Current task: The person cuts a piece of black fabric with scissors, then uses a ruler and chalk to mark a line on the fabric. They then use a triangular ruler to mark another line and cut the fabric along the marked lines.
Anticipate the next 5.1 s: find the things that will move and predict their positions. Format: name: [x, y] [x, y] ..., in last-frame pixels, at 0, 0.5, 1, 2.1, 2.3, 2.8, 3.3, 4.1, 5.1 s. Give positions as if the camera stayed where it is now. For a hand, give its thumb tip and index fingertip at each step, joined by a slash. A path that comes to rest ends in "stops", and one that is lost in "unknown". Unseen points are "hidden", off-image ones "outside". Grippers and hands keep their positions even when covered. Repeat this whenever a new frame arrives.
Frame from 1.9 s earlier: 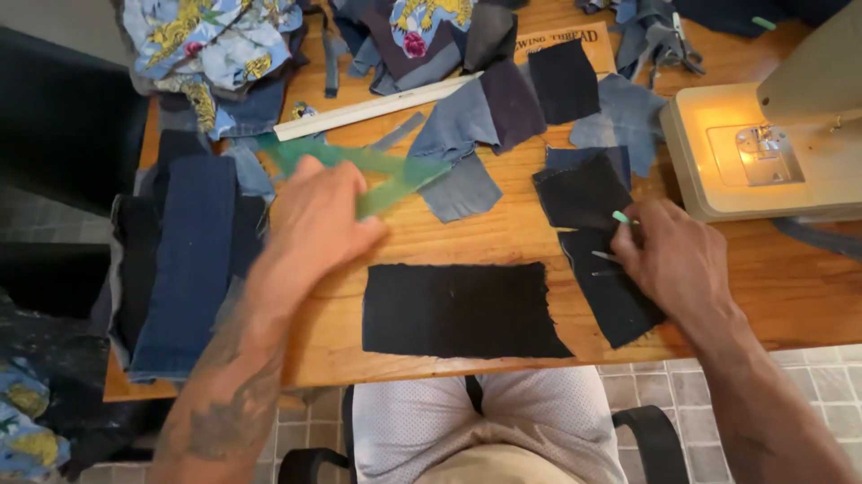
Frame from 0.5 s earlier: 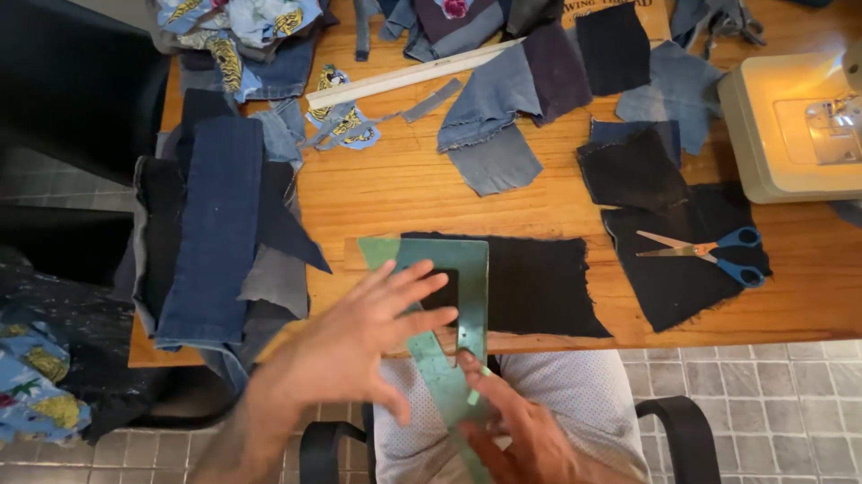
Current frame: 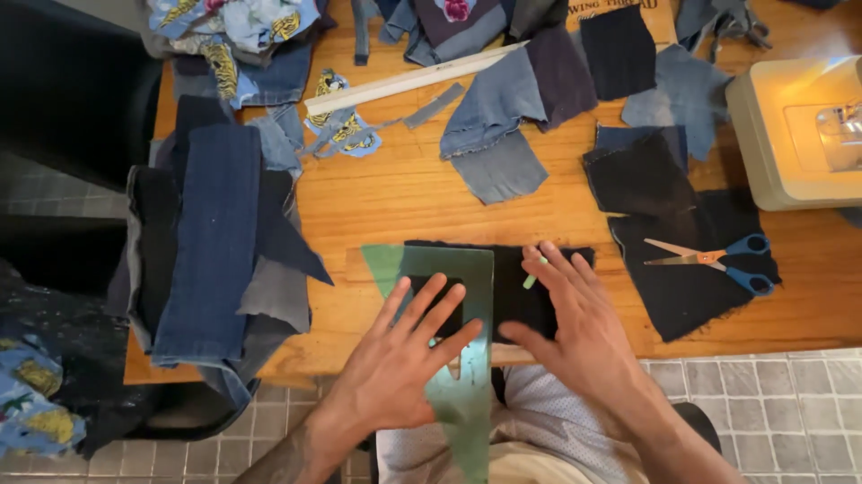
light green chalk: [533, 276] [534, 273] [536, 274] [532, 295] [505, 313] [513, 231] [499, 317] [501, 311] [495, 274]
left hand: [436, 405]/[480, 325] [429, 400]/[479, 313] [432, 397]/[481, 310] [448, 389]/[481, 309] [451, 385]/[481, 309] [441, 386]/[479, 314] [453, 380]/[479, 313] [458, 426]/[477, 309] [470, 353]/[466, 316]
right hand: [503, 328]/[526, 265] [500, 336]/[529, 262] [502, 341]/[530, 259] [536, 307]/[526, 273] [503, 319]/[495, 312] [505, 233]/[501, 237] [497, 319]/[494, 317] [499, 313]/[499, 312] [501, 276]/[504, 272]

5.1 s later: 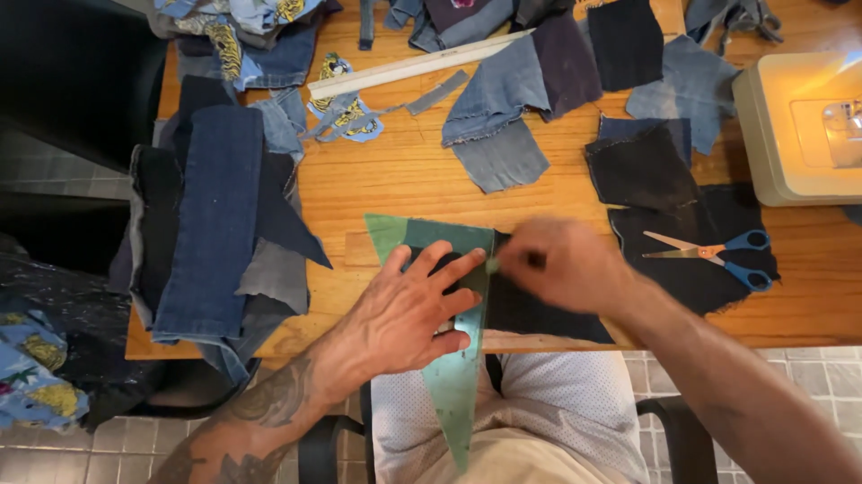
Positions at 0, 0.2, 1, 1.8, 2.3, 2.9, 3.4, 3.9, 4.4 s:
green triangular ruler: [447, 300] [448, 302] [514, 323] [548, 311] [546, 303] [548, 297] stops
light green chalk: [494, 265] [535, 199] [629, 356] [618, 351] [619, 351] [620, 353] [617, 350] [610, 277] [605, 242]
left hand: [467, 342]/[464, 305] [469, 358]/[473, 302] [525, 396]/[560, 383] [536, 354]/[581, 329] [525, 362]/[584, 319] [543, 398]/[586, 312] [571, 354]/[585, 260] stops
right hand: [501, 267]/[503, 263] [535, 209]/[540, 199] [631, 372]/[634, 360] [634, 366]/[627, 359] [634, 364]/[629, 358] [635, 367]/[628, 361] [628, 365]/[627, 360] [614, 283]/[613, 278] [606, 236]/[602, 230]

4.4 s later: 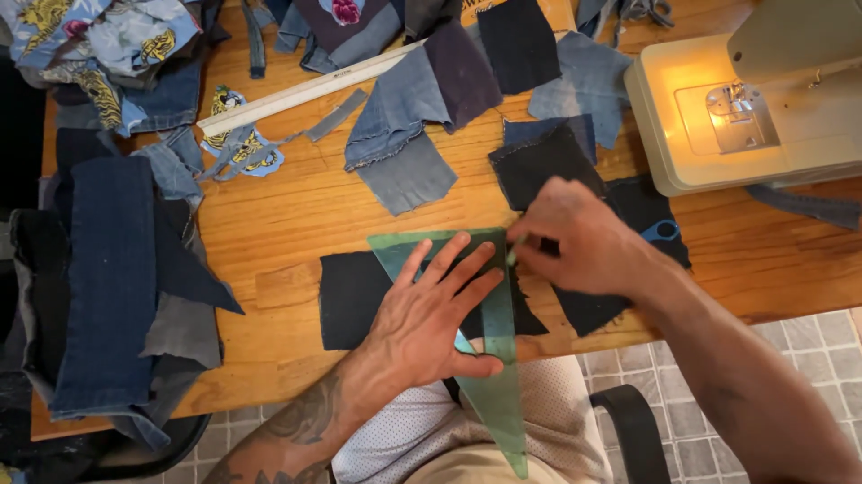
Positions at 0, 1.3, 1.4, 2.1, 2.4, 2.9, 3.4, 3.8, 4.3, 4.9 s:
green triangular ruler: [466, 312] [466, 310] [467, 311] [474, 324] [380, 274] [307, 205] stops
light green chalk: [513, 253] [524, 334] [527, 344] [582, 193] [585, 201] stops
blue-handled scissors: [655, 234] [655, 234] [655, 234] [655, 234] [646, 276] [622, 286] [619, 316] [588, 379] outside outside
black fabric piece: [420, 293] [420, 293] [420, 293] [420, 293] [420, 293] [420, 293] [441, 307] [438, 318] [446, 326] [451, 326]
left hand: [501, 369]/[499, 272] [501, 370]/[500, 271] [501, 370]/[500, 271] [481, 376]/[526, 358] [354, 320]/[397, 317] [261, 270]/[306, 248] [451, 375]/[436, 349] [453, 406]/[446, 381] [441, 365]/[475, 401] [447, 379]/[452, 388]
right hand: [515, 246]/[510, 241] [525, 347]/[528, 342] [524, 358]/[533, 349] [594, 205]/[594, 200] [651, 246]/[645, 230] [674, 309]/[646, 246] [671, 349]/[649, 291] [616, 403]/[617, 334] outside/[483, 477] outside/[470, 482]

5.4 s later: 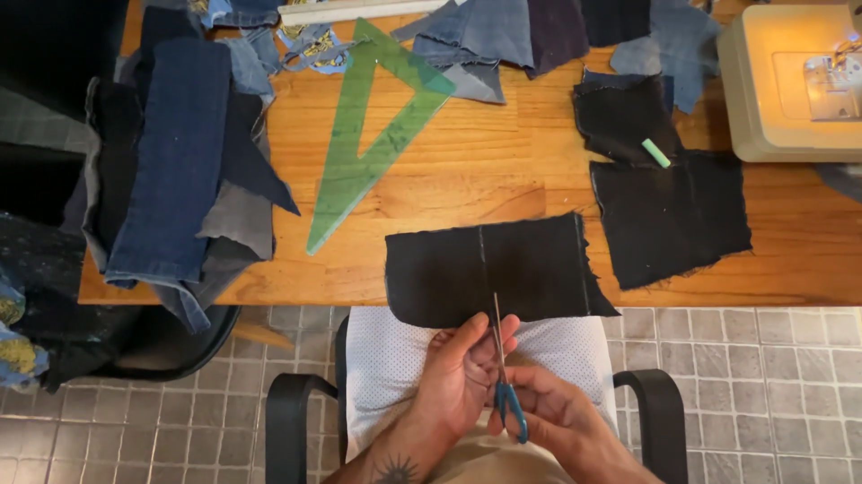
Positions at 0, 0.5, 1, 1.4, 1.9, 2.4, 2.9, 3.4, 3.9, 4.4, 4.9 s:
blue-handled scissors: [502, 372] [501, 366] [500, 356] [500, 352] [501, 337] [499, 319] [494, 286] [485, 262] [478, 246] [498, 226] [647, 270]
black fabric piece: [490, 270] [487, 272] [492, 277] [492, 278] [494, 281] [499, 286] [501, 288] [500, 283] [494, 278] [534, 263] [515, 273]
black fabric square: hidden hidden hidden hidden hidden hidden hidden hidden hidden [432, 279] [416, 271]
left hand: [482, 318]/[490, 327] [484, 320]/[485, 332] [489, 327]/[500, 337] [487, 330]/[494, 344] [488, 333]/[498, 330] [487, 339]/[485, 339] [490, 342]/[482, 350] [491, 335]/[500, 321] [481, 331]/[484, 296] [467, 321]/[479, 295] [514, 328]/[522, 334]
right hand: [510, 416]/[489, 379] [504, 409]/[490, 379] [513, 398]/[489, 369] [511, 396]/[491, 368] [512, 389]/[492, 359] [516, 375]/[497, 344] [518, 340]/[492, 325] [509, 317]/[488, 302] [497, 302]/[483, 282] [505, 273]/[491, 251] [636, 358]/[597, 316]

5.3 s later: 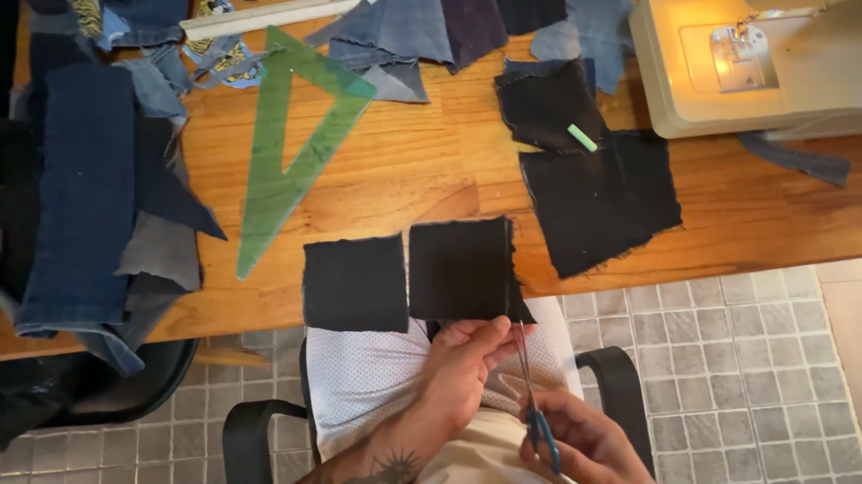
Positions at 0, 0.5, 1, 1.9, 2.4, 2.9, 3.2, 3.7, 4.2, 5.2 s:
blue-handled scissors: [531, 397] [518, 364] [514, 348] [519, 359] [523, 358] [523, 357] [525, 352] [527, 338] [534, 332] [536, 320]
black fabric piece: [462, 270] [464, 273] [458, 268] [466, 269] [468, 269] [471, 266] [469, 265] [469, 270] [476, 278] [484, 282]
left hand: [502, 321]/[502, 327] [505, 319]/[513, 335] [504, 311]/[512, 317] [504, 312]/[544, 305] [507, 313]/[543, 318] [507, 311]/[546, 314] [507, 310]/[519, 328] [514, 315]/[526, 322] [515, 326]/[521, 321] [517, 338]/[508, 324]
right hand: [546, 449]/[521, 405] [524, 409]/[506, 374] [517, 394]/[504, 357] [527, 407]/[508, 373] [532, 406]/[508, 369] [535, 407]/[509, 371] [535, 400]/[511, 366] [538, 381]/[511, 353] [543, 375]/[517, 343] [538, 358]/[526, 335]

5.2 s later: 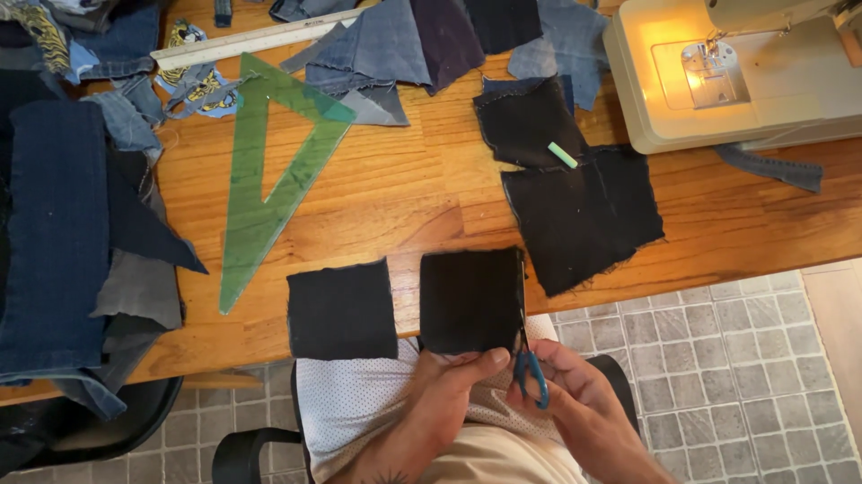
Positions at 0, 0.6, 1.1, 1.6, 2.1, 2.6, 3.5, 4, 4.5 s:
blue-handled scissors: [524, 339] [521, 334] [518, 326] [534, 296] [525, 293] [524, 290] [523, 280] [519, 273] [518, 269]
black fabric piece: [471, 301] [467, 299] [476, 297] [483, 269] [470, 264] [466, 261] [466, 256] [462, 252] [462, 248]
left hand: [506, 357]/[497, 343] [508, 356]/[509, 358] [498, 268]/[487, 237] [510, 246]/[499, 212] [511, 249]/[481, 212] [507, 241]/[473, 205] [505, 235]/[464, 199] [503, 233]/[462, 193] [505, 222]/[492, 191]
right hand: [528, 378]/[515, 354] [524, 376]/[510, 349] [529, 369]/[520, 334] [541, 352]/[527, 310] [537, 342]/[520, 293] [532, 343]/[518, 299] [540, 326]/[513, 300] [522, 327]/[511, 289] [522, 323]/[511, 283]

